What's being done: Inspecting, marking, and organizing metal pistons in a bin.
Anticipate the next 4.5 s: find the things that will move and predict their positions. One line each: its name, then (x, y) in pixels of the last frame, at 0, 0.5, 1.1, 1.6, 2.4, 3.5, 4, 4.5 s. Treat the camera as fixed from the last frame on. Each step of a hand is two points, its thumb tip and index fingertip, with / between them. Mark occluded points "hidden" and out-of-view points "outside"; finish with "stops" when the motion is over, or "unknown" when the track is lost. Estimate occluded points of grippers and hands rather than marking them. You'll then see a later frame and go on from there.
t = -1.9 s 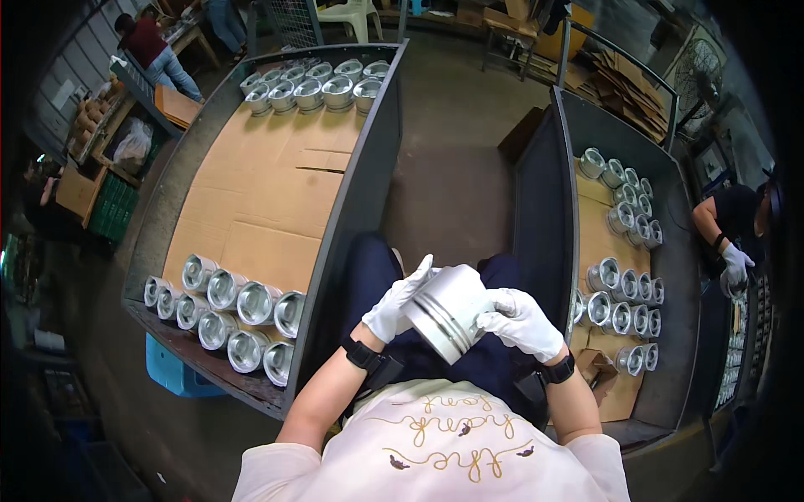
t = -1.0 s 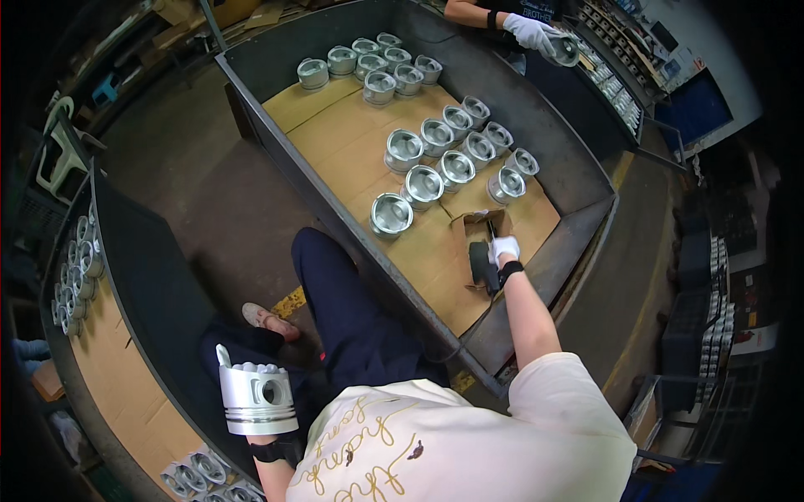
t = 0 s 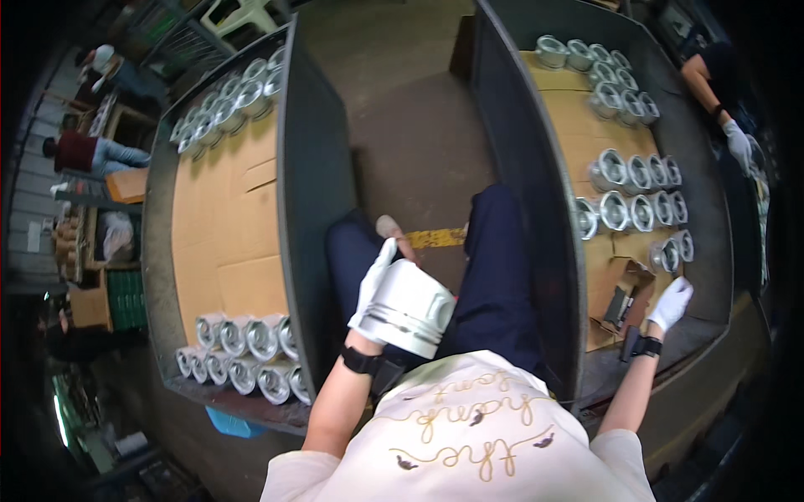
silver metal piston: (410, 309) (413, 330) (411, 337) (393, 318) (369, 357) (388, 386) stops
black marker pen: (576, 280) (437, 243) (419, 246) (474, 255) (470, 221) (443, 250) (459, 237) (458, 232)
left hand: (382, 247)/(395, 246) (390, 255)/(428, 269) (403, 265)/(404, 293) (405, 293)/(404, 272) (353, 294)/(360, 320) (393, 394)/(400, 392) (379, 413)/(389, 408) (254, 434)/(262, 429)
right hand: (675, 280)/(676, 279) (436, 196)/(450, 207) (404, 239)/(414, 258) (433, 248)/(441, 263) (446, 211)/(440, 210) (413, 244)/(421, 250) (428, 229)/(430, 236) (430, 225)/(434, 240)

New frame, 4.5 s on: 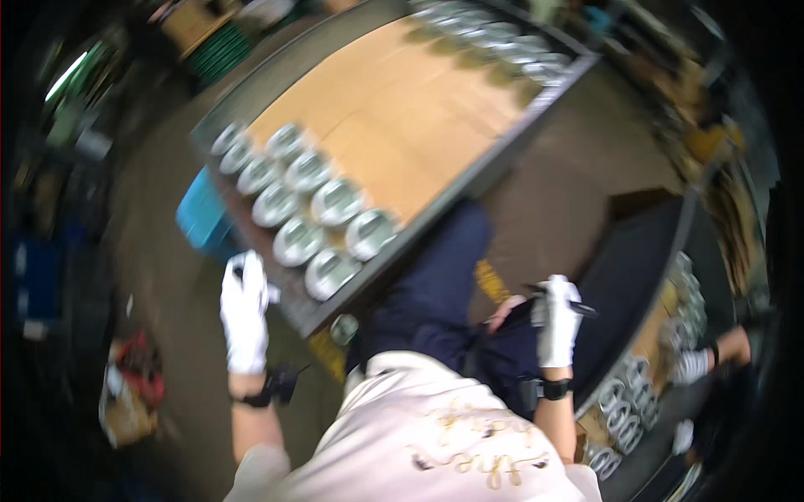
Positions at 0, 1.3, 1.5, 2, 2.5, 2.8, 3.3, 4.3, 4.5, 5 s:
black marker pen: (565, 301) (582, 364) (602, 417) (563, 449) (563, 449) (563, 449) (563, 449) hidden hidden hidden
silver metal piston: (668, 319) (668, 319) (668, 319) (668, 319) (663, 325) (660, 340) (660, 316) (512, 274) (514, 274) (530, 275)
left hand: (251, 269)/(259, 272) (553, 362)/(558, 345) (561, 356)/(567, 333) (514, 285)/(508, 282) (469, 271)/(464, 268) (458, 269)/(451, 269) (497, 298)/(501, 285) (495, 267)/(506, 264) (485, 236)/(496, 235) (525, 254)/(536, 242)
right hand: (557, 279)/(546, 290) (598, 350)/(584, 355) (612, 420)/(602, 419) (618, 376)/(616, 370) (665, 328)/(668, 333) (658, 332)/(658, 337) (673, 319)/(668, 321) (544, 292)/(529, 281) (547, 299)/(534, 276) (538, 288)/(527, 261)

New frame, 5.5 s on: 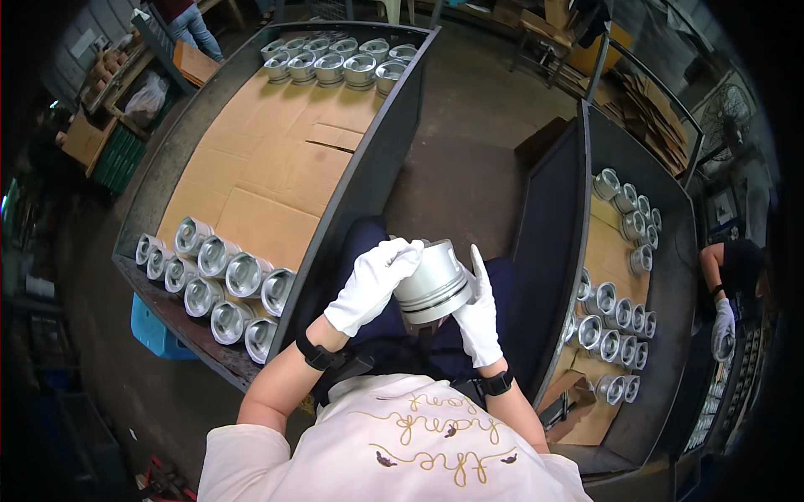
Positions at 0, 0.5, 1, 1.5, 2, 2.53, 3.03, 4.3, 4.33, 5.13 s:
silver metal piston: (431, 282) (437, 278) (423, 276) (411, 277) (471, 282) (438, 255) (435, 259) (611, 286) (625, 278) (570, 259)
left hand: (416, 260)/(417, 253) (406, 259)/(413, 248) (393, 262)/(416, 242) (394, 248)/(426, 243) (469, 325)/(433, 234) (413, 244)/(415, 222) (421, 257)/(405, 219) (470, 296)/(470, 237) (458, 284)/(461, 238) (383, 283)/(389, 269)
right hand: (446, 290)/(464, 250) (444, 293)/(426, 271) (443, 292)/(469, 244) (429, 312)/(465, 253) (498, 265)/(467, 240) (497, 261)/(441, 252) (492, 260)/(438, 252) (616, 293)/(603, 284) (639, 285)/(630, 273) (558, 247)/(559, 252)

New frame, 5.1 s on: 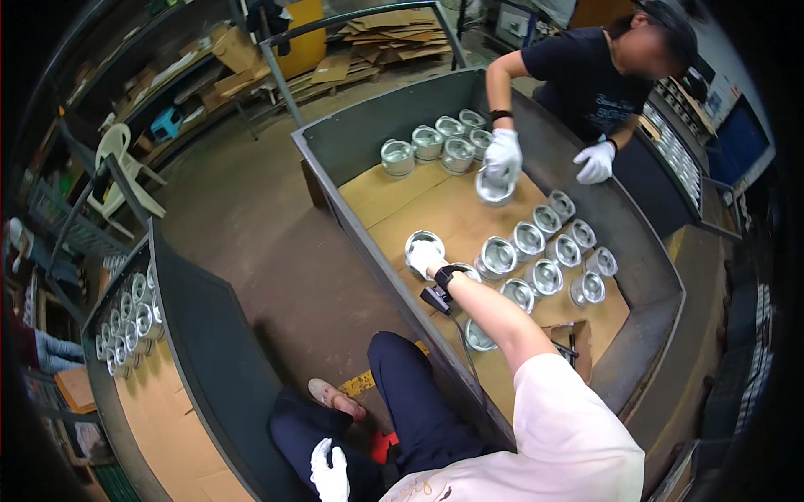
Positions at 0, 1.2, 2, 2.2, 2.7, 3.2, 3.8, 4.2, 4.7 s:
left hand: (328, 454)/(319, 443) (344, 425)/(350, 409) (340, 426)/(347, 411) (339, 420)/(344, 407) (344, 423)/(347, 409) (343, 413)/(348, 398) (348, 438)/(356, 423) (356, 423)/(361, 418) (345, 423)/(350, 419)
right hand: (405, 258)/(411, 257) (370, 405)/(362, 391) (387, 392)/(383, 379) (379, 386)/(372, 375) (376, 391)/(371, 380) (376, 394)/(371, 382) (376, 412)/(374, 402) (383, 395)/(375, 375) (427, 363)/(431, 331)

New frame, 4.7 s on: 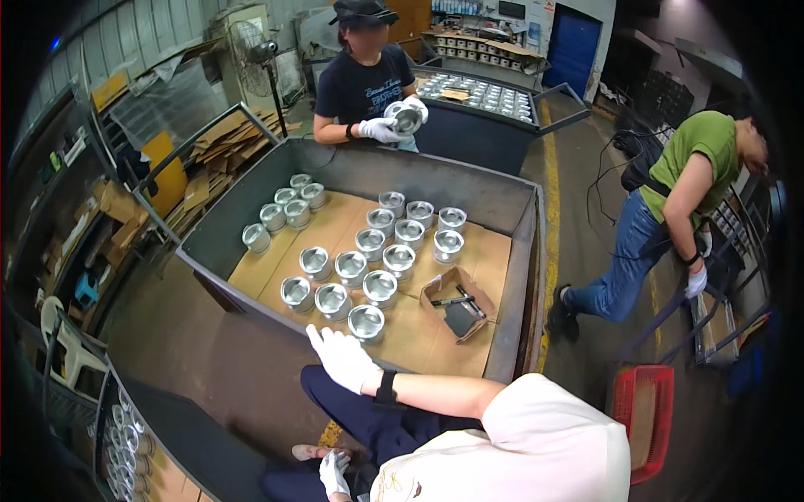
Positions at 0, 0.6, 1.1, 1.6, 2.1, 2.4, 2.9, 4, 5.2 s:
left hand: (331, 455)/(336, 451) (328, 446)/(330, 467) (338, 422)/(342, 449) (332, 457)/(332, 456) (339, 455)/(343, 453) (339, 456)/(342, 453) (338, 456)/(341, 453) (392, 447)/(392, 456) (212, 500)/(206, 474)
right hand: (330, 353)/(317, 327) (324, 354)/(315, 325) (326, 355)/(315, 326) (321, 355)/(311, 329) (328, 352)/(316, 325) (327, 352)/(316, 325) (327, 352)/(316, 325) (337, 355)/(335, 336) (198, 249)/(201, 227)

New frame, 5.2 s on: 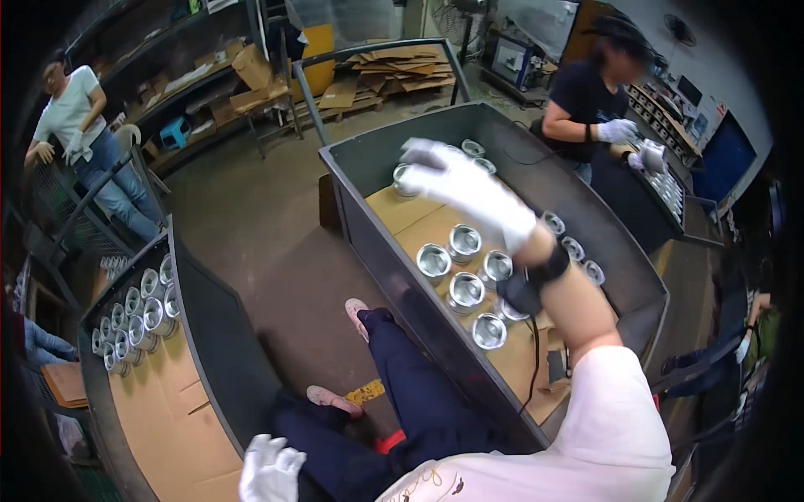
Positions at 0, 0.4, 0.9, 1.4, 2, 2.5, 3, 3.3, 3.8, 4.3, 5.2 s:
silver metal piston: (404, 179) (404, 179) (414, 194) (500, 227) (455, 407) (470, 417) (385, 451) (382, 461) (387, 452) (386, 453) (375, 423)
left hand: (263, 477)/(268, 443) (309, 457)/(315, 455) (314, 457)/(325, 455) (337, 463)/(340, 449) (346, 461)/(344, 449) (390, 437)/(386, 426) (367, 471)/(368, 449) (367, 471)/(371, 450) (372, 450)/(376, 435) outside/(312, 487) (367, 438)/(367, 427)
right hand: (417, 186)/(416, 155) (422, 182)/(424, 176) (410, 192)/(417, 193) (498, 251)/(493, 234) (432, 408)/(427, 392) (503, 399)/(487, 393) (351, 434)/(338, 433) (297, 459)/(278, 454) (306, 460)/(283, 445) (365, 453)/(345, 441) (390, 420)/(375, 417)

